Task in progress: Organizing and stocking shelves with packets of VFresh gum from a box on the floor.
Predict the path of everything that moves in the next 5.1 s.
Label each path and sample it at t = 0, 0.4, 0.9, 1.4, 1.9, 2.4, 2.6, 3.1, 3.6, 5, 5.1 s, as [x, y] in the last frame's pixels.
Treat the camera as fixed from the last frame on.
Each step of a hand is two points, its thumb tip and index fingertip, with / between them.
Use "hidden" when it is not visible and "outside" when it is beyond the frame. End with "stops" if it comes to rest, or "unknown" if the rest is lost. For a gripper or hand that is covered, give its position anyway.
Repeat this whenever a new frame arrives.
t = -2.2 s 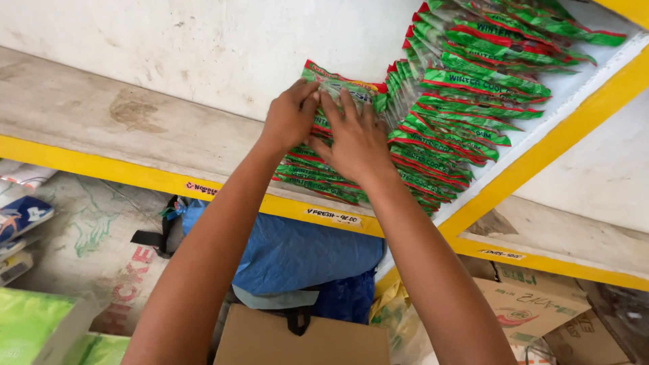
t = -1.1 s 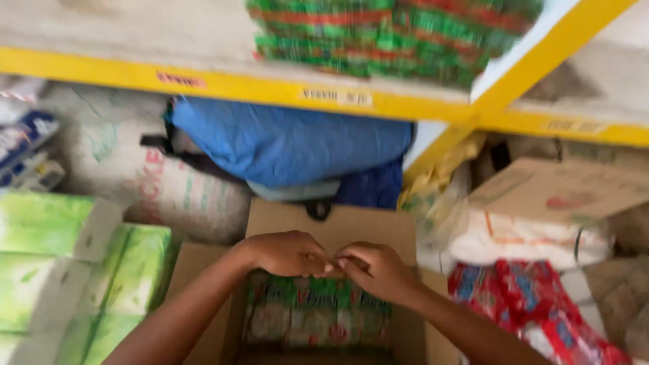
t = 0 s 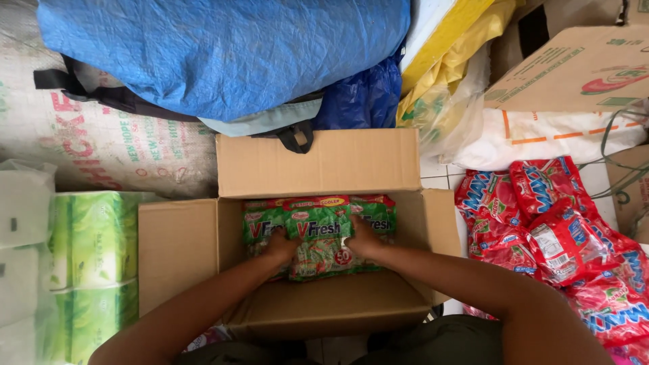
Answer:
green VFresh gum packet: [320, 239] [321, 242] [317, 215] [120, 2] hidden hidden hidden hidden hidden hidden hidden
green VFresh gum packet: hidden hidden hidden hidden hidden hidden hidden hidden [250, 290] [292, 247] [295, 248]
left hand: [301, 239]/[291, 236] [315, 247]/[312, 245] [286, 247]/[297, 224] [98, 83]/[89, 57] unknown
right hand: [348, 240]/[349, 215] [340, 240]/[340, 223] [332, 261]/[315, 248] [304, 130]/[290, 131] outside unknown

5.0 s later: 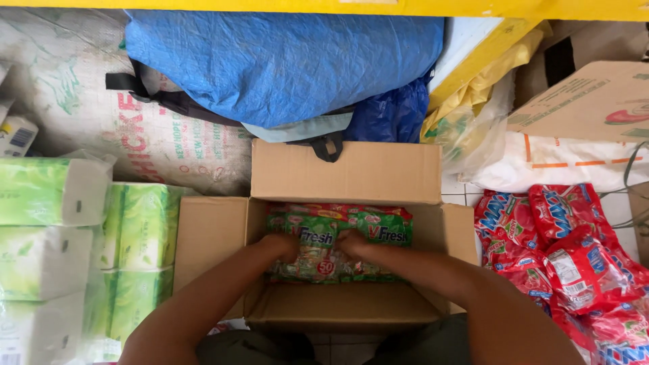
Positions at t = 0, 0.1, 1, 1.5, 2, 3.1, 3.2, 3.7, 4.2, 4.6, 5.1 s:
green VFresh gum packet: [309, 246] [312, 248] [322, 244] [345, 215] outside outside outside outside outside stops
green VFresh gum packet: hidden hidden hidden hidden hidden hidden hidden hidden [367, 267] [367, 267] [376, 242]
left hand: [287, 258]/[287, 255] [287, 258]/[288, 251] [313, 245]/[314, 247] [306, 250]/[328, 233] [168, 52]/[193, 45] outside outside outside outside [335, 259]/[336, 265] [344, 252]/[336, 253]
right hand: [333, 245]/[336, 246] [335, 244]/[337, 246] [321, 250]/[325, 241] [374, 200]/[380, 179] [400, 105]/[384, 3] unknown

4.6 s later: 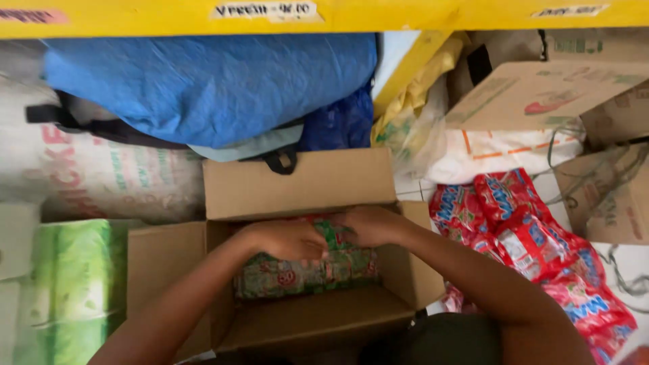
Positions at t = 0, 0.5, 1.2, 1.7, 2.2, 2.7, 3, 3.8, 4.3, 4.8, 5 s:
green VFresh gum packet: [350, 253] [357, 234] [364, 230] [361, 231] [357, 233] hidden hidden outside hidden hidden hidden
left hand: [320, 254]/[322, 260] [329, 248]/[321, 250] [334, 235]/[332, 240] [317, 215]/[321, 220] [341, 192]/[349, 182] [272, 154]/[225, 35] unknown
right hand: [346, 237]/[336, 227] [365, 260]/[361, 253] [358, 270]/[354, 250] [364, 240]/[340, 216] [381, 234]/[348, 200] [301, 138]/[282, 37] unknown

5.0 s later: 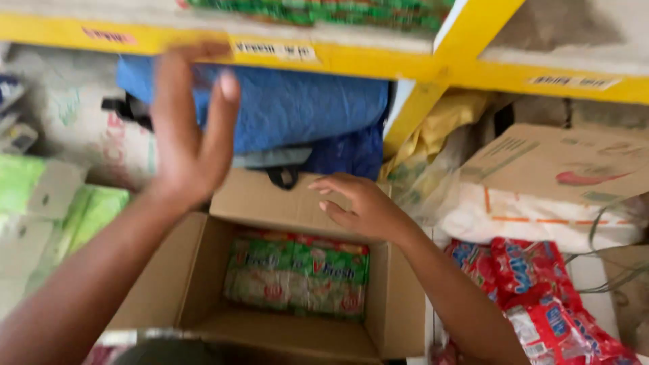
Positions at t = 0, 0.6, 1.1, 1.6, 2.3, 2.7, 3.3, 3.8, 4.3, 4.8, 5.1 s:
green VFresh gum packet: [261, 271] [263, 289] [270, 282] [294, 288] [281, 281] [281, 279] [284, 267] outside outside outside outside
left hand: [227, 79]/[220, 65] [255, 276]/[247, 274] [262, 280]/[254, 279] [279, 301]/[272, 300] [264, 298]/[264, 290] [273, 291]/[273, 291] [275, 250]/[283, 256] [51, 169]/[55, 60] outside outside outside
right hand: [324, 205]/[313, 186] [296, 285]/[288, 277] [288, 291]/[296, 279] [308, 282]/[312, 279] [301, 286]/[305, 260] [283, 331]/[269, 283] [300, 275]/[288, 254] [218, 190]/outside outside outside outside

